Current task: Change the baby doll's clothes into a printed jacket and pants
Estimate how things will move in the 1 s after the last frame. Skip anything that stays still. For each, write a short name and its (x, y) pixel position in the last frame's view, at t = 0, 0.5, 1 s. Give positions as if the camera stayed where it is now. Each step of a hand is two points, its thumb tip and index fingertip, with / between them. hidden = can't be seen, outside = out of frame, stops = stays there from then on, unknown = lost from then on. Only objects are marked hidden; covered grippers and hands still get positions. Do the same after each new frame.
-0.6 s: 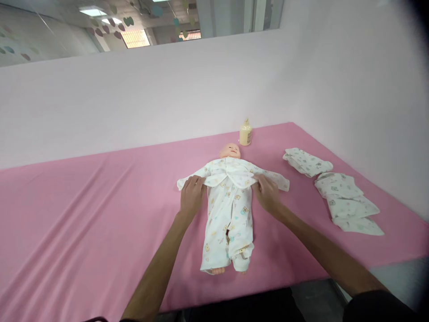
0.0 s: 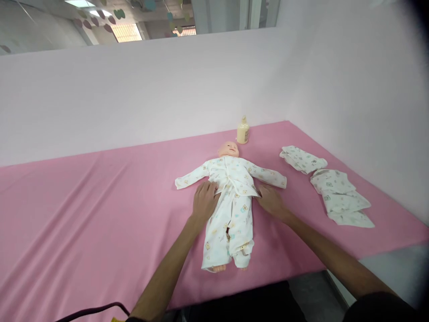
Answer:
left hand: (217, 191)/(217, 192) (220, 191)/(222, 189) (227, 192)/(226, 196)
right hand: (255, 192)/(260, 198) (255, 192)/(251, 182) (236, 201)/(239, 202)

